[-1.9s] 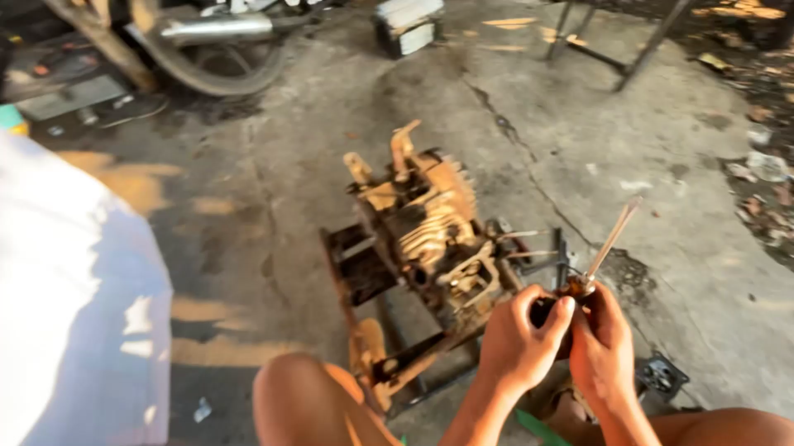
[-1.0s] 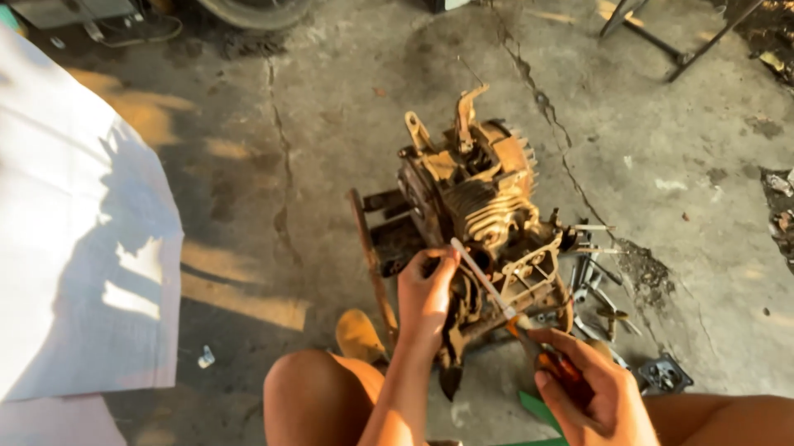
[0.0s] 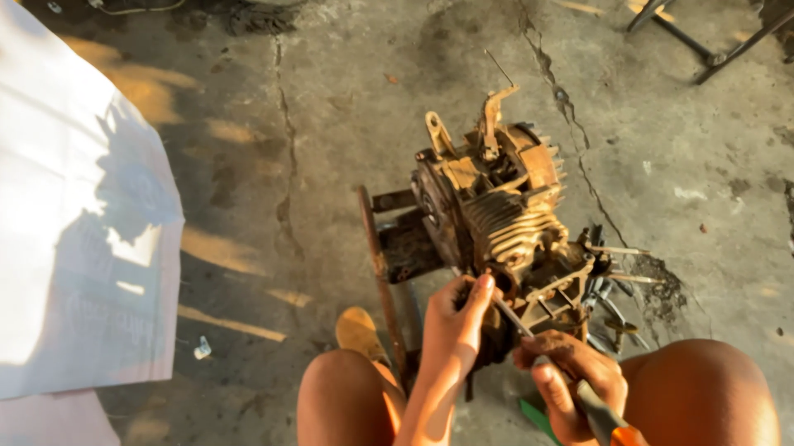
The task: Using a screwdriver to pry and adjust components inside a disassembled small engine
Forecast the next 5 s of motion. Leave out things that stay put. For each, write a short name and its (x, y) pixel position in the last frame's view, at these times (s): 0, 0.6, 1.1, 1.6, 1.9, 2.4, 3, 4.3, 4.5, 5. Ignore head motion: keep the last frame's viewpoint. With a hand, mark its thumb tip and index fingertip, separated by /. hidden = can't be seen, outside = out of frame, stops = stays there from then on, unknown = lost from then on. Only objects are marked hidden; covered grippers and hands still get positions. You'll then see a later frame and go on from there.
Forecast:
orange and black screwdriver: (577, 389) (609, 370) (622, 361) (614, 352) (606, 351) (568, 373) (597, 380) (604, 376) (583, 378) (609, 366)
dark dirty rag: (481, 328) (450, 324) (451, 321) (454, 318) (459, 321) (460, 330) (458, 328) (472, 334) (476, 336) (478, 324)
left hand: (488, 283)/(494, 303) (462, 295)/(462, 275) (467, 297)/(464, 275) (468, 299)/(468, 283) (471, 306)/(474, 294) (464, 302)/(469, 289) (459, 301)/(459, 287) (465, 288)/(471, 301) (465, 287)/(469, 307) (468, 286)/(472, 300)
right hand: (539, 366)/(528, 350) (574, 329)/(543, 338) (601, 321)/(566, 335) (571, 304)/(563, 329) (559, 301)/(562, 349) (507, 323)/(498, 322) (503, 318)/(506, 325) (510, 315)/(515, 319) (501, 308)/(509, 317) (516, 307)/(518, 308)

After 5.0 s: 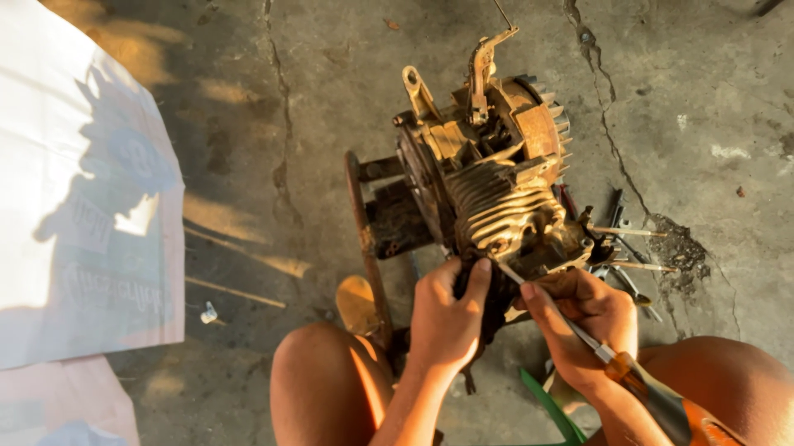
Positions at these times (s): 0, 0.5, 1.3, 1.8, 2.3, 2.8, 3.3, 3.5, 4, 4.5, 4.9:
orange and black screwdriver: (628, 372) (626, 358) (633, 353) (627, 350) (638, 351) (650, 339) (660, 331) (663, 348) (663, 352) (654, 334) (645, 323)
dark dirty rag: (489, 310) (491, 302) (489, 309) (489, 317) (483, 308) (484, 313) (466, 293) (450, 289) (465, 287) (467, 291) (474, 304)
left hand: (483, 268)/(485, 283) (481, 262)/(480, 287) (477, 267)/(477, 278) (479, 269)/(480, 286) (501, 291)/(504, 276) (482, 290)/(494, 281) (490, 274)/(482, 253) (471, 280)/(451, 278) (481, 279)/(473, 262) (483, 286)/(478, 260) (488, 288)/(493, 272)
right hand: (531, 296)/(533, 297) (527, 285)/(535, 295) (521, 283)/(530, 295) (518, 274)/(524, 291) (509, 272)/(520, 294) (526, 288)/(528, 280) (591, 293)/(581, 301) (594, 300)/(584, 311) (611, 300)/(601, 319) (602, 284)/(595, 293) (578, 290)/(594, 305)

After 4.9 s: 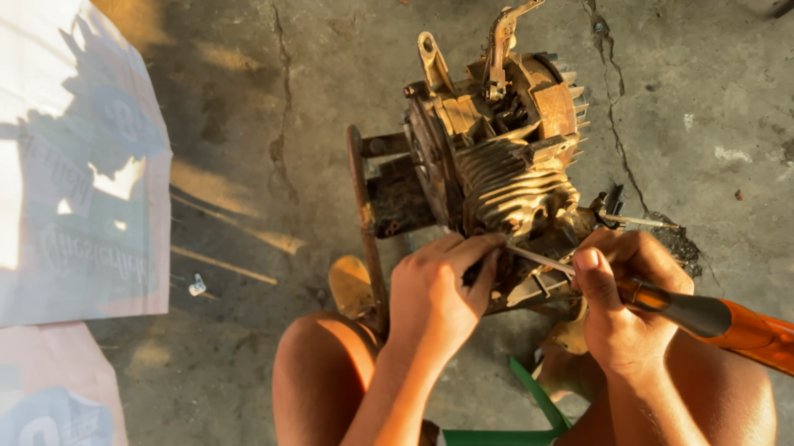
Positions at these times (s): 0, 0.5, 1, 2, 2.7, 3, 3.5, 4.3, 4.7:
orange and black screwdriver: (650, 299) (637, 283) (660, 278) (646, 278) (651, 270) (671, 273) (674, 271) (674, 277) (663, 272)
dark dirty rag: (474, 273) (474, 268) (466, 261) (461, 254) hidden hidden hidden (476, 275) (472, 276)
left hand: (490, 257)/(496, 241) (495, 249)/(499, 240) (492, 256)/(492, 230) (484, 252)/(478, 236) (520, 274)/(474, 268) (519, 272)/(472, 267) (516, 274)/(476, 262) (519, 279)/(473, 248) (514, 280)/(477, 254)
right hand: (583, 263)/(598, 280) (548, 256)/(563, 256) (555, 254)/(546, 253) (553, 241)/(539, 242) (558, 232)/(544, 238) (574, 234)/(565, 251) (572, 234)/(558, 245) (568, 244)/(538, 247) (555, 245)/(530, 247)

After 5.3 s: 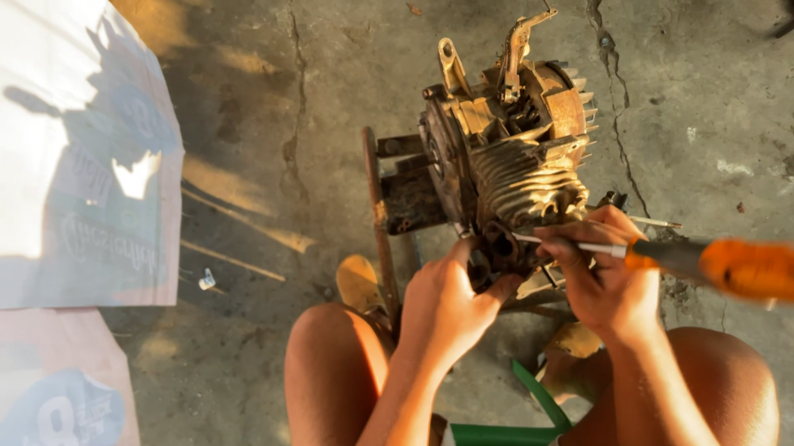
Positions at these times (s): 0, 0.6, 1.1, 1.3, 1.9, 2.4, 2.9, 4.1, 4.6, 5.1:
orange and black screwdriver: (655, 255) (642, 308) (637, 298) (641, 303) (681, 288) (674, 289) (685, 280) (664, 249) (667, 339) (659, 333)
dark dirty rag: (480, 273) (484, 277) (480, 273) (480, 270) (470, 254) (466, 248) (468, 256) (476, 269) (484, 276) (486, 275)
left hand: (512, 283)/(485, 260) (509, 280)/(495, 269) (512, 278)/(487, 235) (508, 272)/(496, 261) (490, 239)/(473, 259) (498, 240)/(468, 252) (487, 251)/(470, 241) (496, 266)/(502, 261) (509, 277)/(498, 249) (502, 275)/(502, 247)
right hand: (545, 245)/(540, 235) (544, 262)/(531, 251) (536, 258)/(528, 245) (542, 257)/(535, 243) (572, 249)/(560, 240) (564, 260)/(550, 254) (576, 255)/(560, 260) (562, 254)/(548, 261) (566, 288)/(557, 285) (556, 287)/(545, 281)

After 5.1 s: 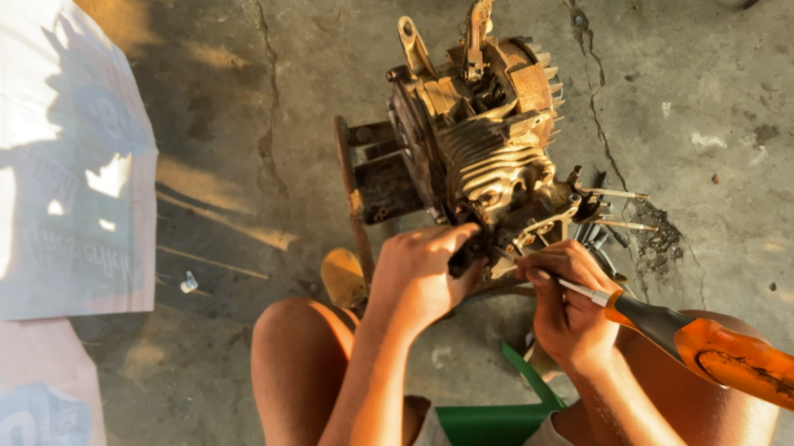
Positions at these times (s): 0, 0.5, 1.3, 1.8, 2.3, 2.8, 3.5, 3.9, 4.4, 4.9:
orange and black screwdriver: (633, 312) (642, 289) (628, 280) (641, 257) (635, 273) (630, 285) (672, 274) (643, 235) (622, 214) (632, 232)
dark dirty rag: (462, 263) (460, 257) (461, 256) (461, 256) (458, 252) (456, 252) (412, 241) (439, 235) stops
left hand: (478, 262)/(476, 234) (473, 259)/(479, 236) (476, 260)/(474, 238) (475, 255)/(476, 236) (475, 257)/(476, 230) (473, 259)/(473, 230) (430, 242)/(424, 231) (457, 235)/(455, 217) (458, 233)/(452, 226) (459, 243)/(452, 227)
right hand: (532, 271)/(521, 266) (542, 261)/(521, 265) (530, 252)/(516, 253) (543, 245)/(527, 245) (543, 243)/(522, 250) (533, 246)/(515, 253) (575, 242)/(557, 243) (548, 214)/(535, 214) (528, 209)/(515, 213) (537, 216)/(522, 220)

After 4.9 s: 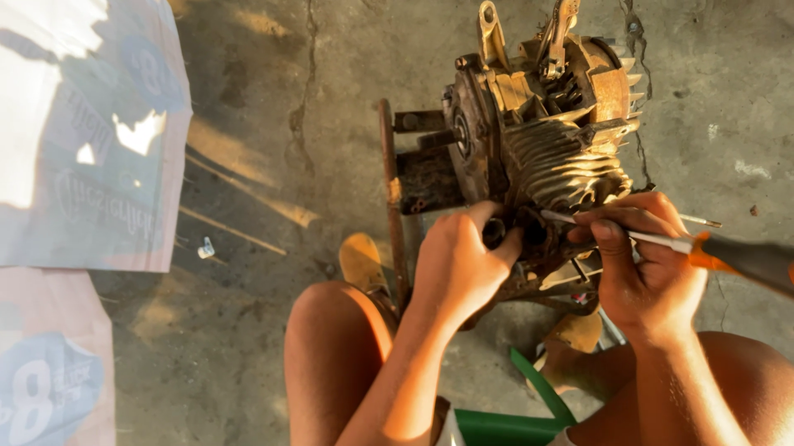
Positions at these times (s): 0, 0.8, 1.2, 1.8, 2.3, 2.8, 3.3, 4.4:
orange and black screwdriver: (710, 251) (507, 363) (524, 356) (485, 313) (468, 322) (463, 331) (460, 337) (464, 330)
dark dirty rag: (495, 234) (489, 306) (497, 305) (495, 284) (494, 275) stops
left hand: (513, 241)/(505, 224) (523, 271)/(525, 282) (525, 266)/(516, 276) (508, 242)/(508, 236) (511, 240)/(515, 245) (509, 239)/(513, 239) (511, 238)/(513, 239) (514, 241)/(510, 256)
right hand: (600, 223)/(582, 225) (519, 318)/(508, 294) (536, 328)/(506, 308) (496, 279)/(488, 273) (504, 248)/(487, 257) (503, 255)/(487, 259) (505, 253)/(489, 258) (511, 251)/(498, 263)

